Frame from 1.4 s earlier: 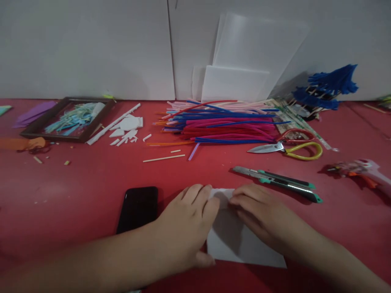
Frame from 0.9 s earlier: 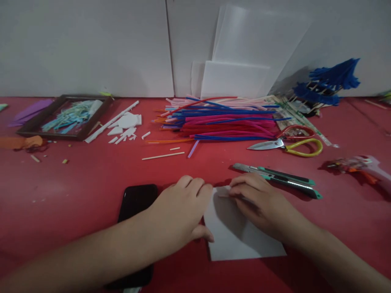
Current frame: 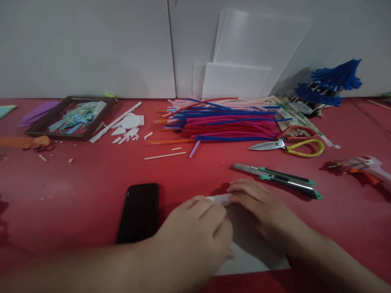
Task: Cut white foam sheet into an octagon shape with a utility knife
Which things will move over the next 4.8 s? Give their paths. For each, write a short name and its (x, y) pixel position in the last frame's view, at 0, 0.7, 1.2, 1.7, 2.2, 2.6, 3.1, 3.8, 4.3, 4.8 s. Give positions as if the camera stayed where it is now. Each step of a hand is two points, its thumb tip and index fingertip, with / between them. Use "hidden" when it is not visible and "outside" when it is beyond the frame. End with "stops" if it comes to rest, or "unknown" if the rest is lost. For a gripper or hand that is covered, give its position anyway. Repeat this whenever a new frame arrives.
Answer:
left hand: (228, 253)/(222, 228) (224, 240)/(224, 227) (223, 240)/(225, 221) (222, 241)/(224, 222) (224, 243)/(224, 224) (226, 245)/(225, 224) (231, 248)/(226, 223) (230, 241)/(225, 221) (239, 246)/(231, 222) (237, 248)/(232, 222)
right hand: (238, 203)/(226, 204) (231, 206)/(223, 207) (232, 206)/(222, 206) (232, 206)/(222, 206) (233, 204)/(222, 203) (235, 202)/(227, 204) (235, 202)/(228, 204) (231, 203)/(225, 207) stops

